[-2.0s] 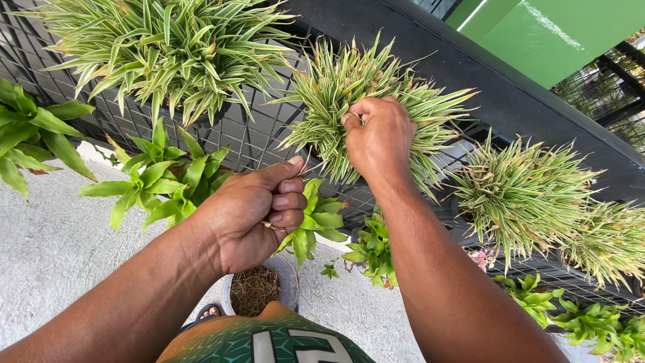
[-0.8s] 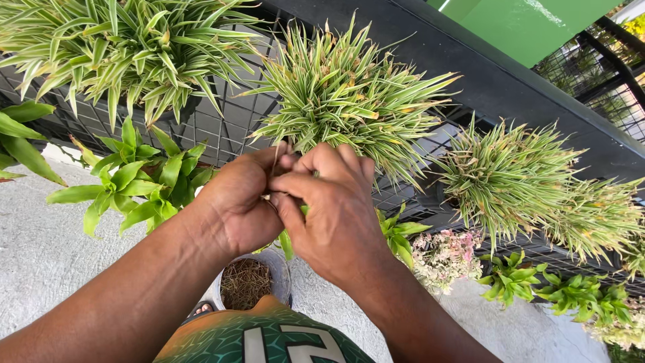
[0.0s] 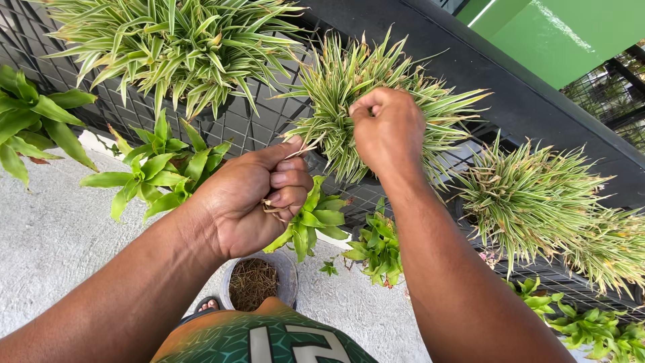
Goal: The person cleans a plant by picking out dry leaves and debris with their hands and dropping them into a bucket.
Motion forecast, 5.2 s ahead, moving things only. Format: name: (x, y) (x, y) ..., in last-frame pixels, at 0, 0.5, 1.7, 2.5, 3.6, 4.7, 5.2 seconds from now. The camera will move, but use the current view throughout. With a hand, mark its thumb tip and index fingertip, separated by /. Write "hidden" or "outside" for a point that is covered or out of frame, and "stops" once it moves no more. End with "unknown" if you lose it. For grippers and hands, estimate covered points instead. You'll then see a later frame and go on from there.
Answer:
bunch of dry leaves: (272, 205) (288, 197) (268, 206) (263, 207) (263, 210) (265, 281) (261, 286)
left hand: (295, 145)/(287, 155) (308, 150)/(318, 152) (291, 136)/(287, 148) (284, 141)/(280, 154) (287, 143)/(282, 155) (274, 256)/(270, 263) (255, 272)/(259, 271)
right hand: (355, 108)/(354, 110) (306, 159)/(310, 153) (339, 120)/(348, 112) (360, 114)/(363, 117) (344, 97)/(348, 96) (329, 300)/(328, 278) (373, 317)/(373, 308)

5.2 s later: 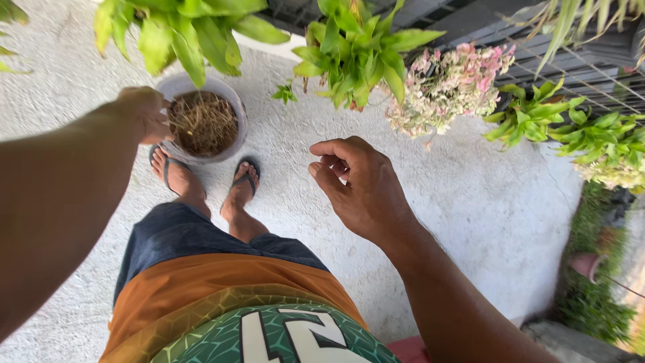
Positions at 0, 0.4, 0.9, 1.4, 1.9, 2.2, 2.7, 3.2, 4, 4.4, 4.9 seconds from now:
left hand: (161, 103)/(171, 100) (131, 66)/(142, 78) outside unknown
right hand: (312, 168)/(315, 153) (301, 113)/(300, 89) outside unknown

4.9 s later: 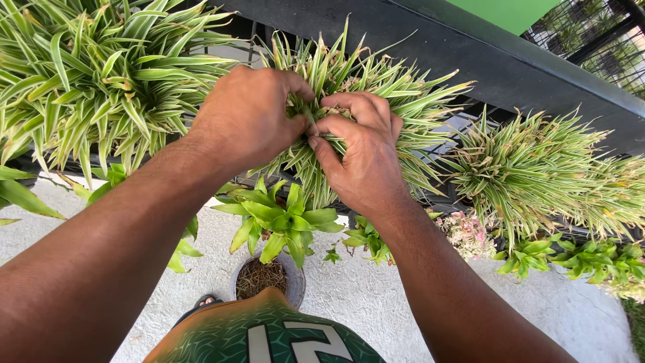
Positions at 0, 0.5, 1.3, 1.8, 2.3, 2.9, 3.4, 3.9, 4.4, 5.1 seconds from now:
bunch of dry leaf bits: (306, 116) (308, 123) (223, 13) (221, 28) (285, 88) (272, 74) outside (196, 79) (231, 114) (234, 142)
left hand: (302, 124)/(305, 101) (298, 134)/(302, 110) (212, 2)/(196, 31) (240, 40)/(259, 47) (288, 97)/(270, 113) (282, 86)/(269, 93) (210, 25)/(202, 56) (207, 91)/(220, 109) (236, 99)/(260, 110) (239, 129)/(261, 142)
right hand: (314, 145)/(316, 139) (313, 145)/(316, 135) (313, 147)/(313, 139) (319, 138)/(319, 134) (324, 136)/(324, 132) (323, 140)/(323, 133) (321, 137)/(323, 131) (367, 72)/(368, 66) (331, 123)/(333, 102) (353, 112)/(365, 113)

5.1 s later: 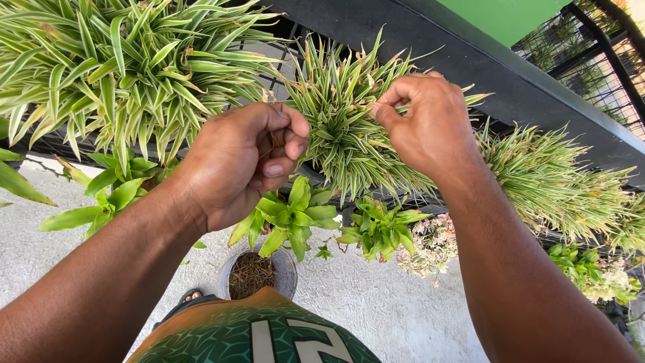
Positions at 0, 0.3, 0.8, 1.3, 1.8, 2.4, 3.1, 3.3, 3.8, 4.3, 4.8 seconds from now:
bunch of dry leaf bits: (272, 131) (277, 146) (316, 182) (318, 180) (308, 184) (306, 187) (309, 191) (309, 193) (310, 192) (309, 191) (315, 196)
left hand: (277, 119)/(299, 133) (287, 136)/(306, 149) (321, 145)/(344, 153) (330, 137)/(340, 140) (322, 144)/(333, 149) (316, 150)/(327, 156) (320, 157)/(331, 165) (320, 159)/(331, 165) (321, 159)/(330, 167) (317, 157)/(328, 165) (320, 162)/(336, 172)
right hand: (376, 111)/(387, 112) (413, 45)/(423, 60) (326, 200)/(321, 167) (383, 106)/(382, 102) (361, 117)/(366, 115) (383, 108)/(381, 109) (384, 91)/(386, 96) (381, 91)/(384, 97) (364, 114)/(370, 106) (374, 110)/(378, 112) (399, 116)/(401, 118)

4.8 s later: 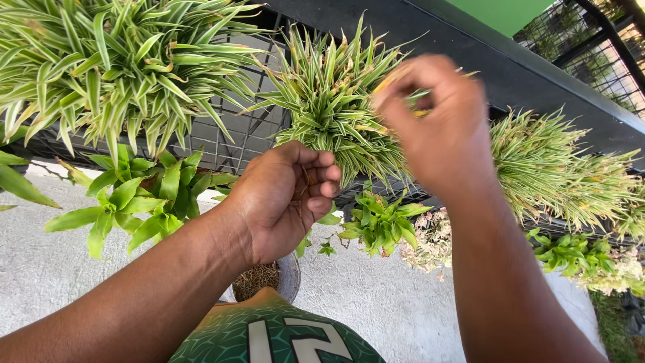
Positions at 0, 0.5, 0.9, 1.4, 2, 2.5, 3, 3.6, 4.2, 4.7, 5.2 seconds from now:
bunch of dry leaf bits: (305, 187) (315, 183) (303, 190) (301, 193) (329, 189) (318, 191) (324, 198) (327, 197) (322, 198) (334, 200) (326, 199)
left hand: (309, 153)/(325, 162) (327, 141)/(334, 150) (317, 145)/(324, 154) (316, 152)/(322, 159) (341, 151)/(349, 161) (331, 156)/(339, 164) (336, 158)/(350, 172) (343, 161)/(348, 170) (332, 161)/(344, 170) (345, 160)/(357, 169) (338, 161)/(348, 169)
right hand: (385, 103)/(387, 104) (396, 108)/(396, 88) (379, 103)/(380, 106) (460, 67)/(461, 76) (372, 165)/(363, 145) (371, 128)/(377, 127) (358, 170)/(363, 173) (383, 135)/(391, 110) (408, 126)/(414, 130) (403, 152)/(402, 138) (394, 139)/(398, 138)

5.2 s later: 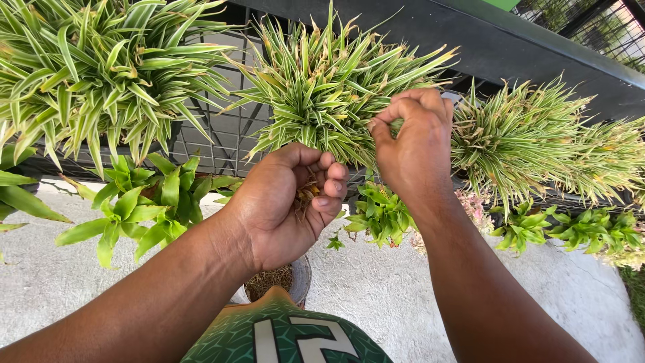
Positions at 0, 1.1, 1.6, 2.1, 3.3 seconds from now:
bunch of dry leaf bits: (307, 193) (308, 192) (318, 213) (315, 197) (319, 243)
left hand: (318, 152)/(327, 160) (317, 156)/(328, 164) (330, 165)/(356, 171) (326, 160)/(334, 168) (332, 210)/(347, 220)
right hand: (378, 126)/(383, 125) (418, 65)/(419, 67) (334, 206)/(331, 194) (357, 102)/(360, 90) (338, 247)/(338, 240)

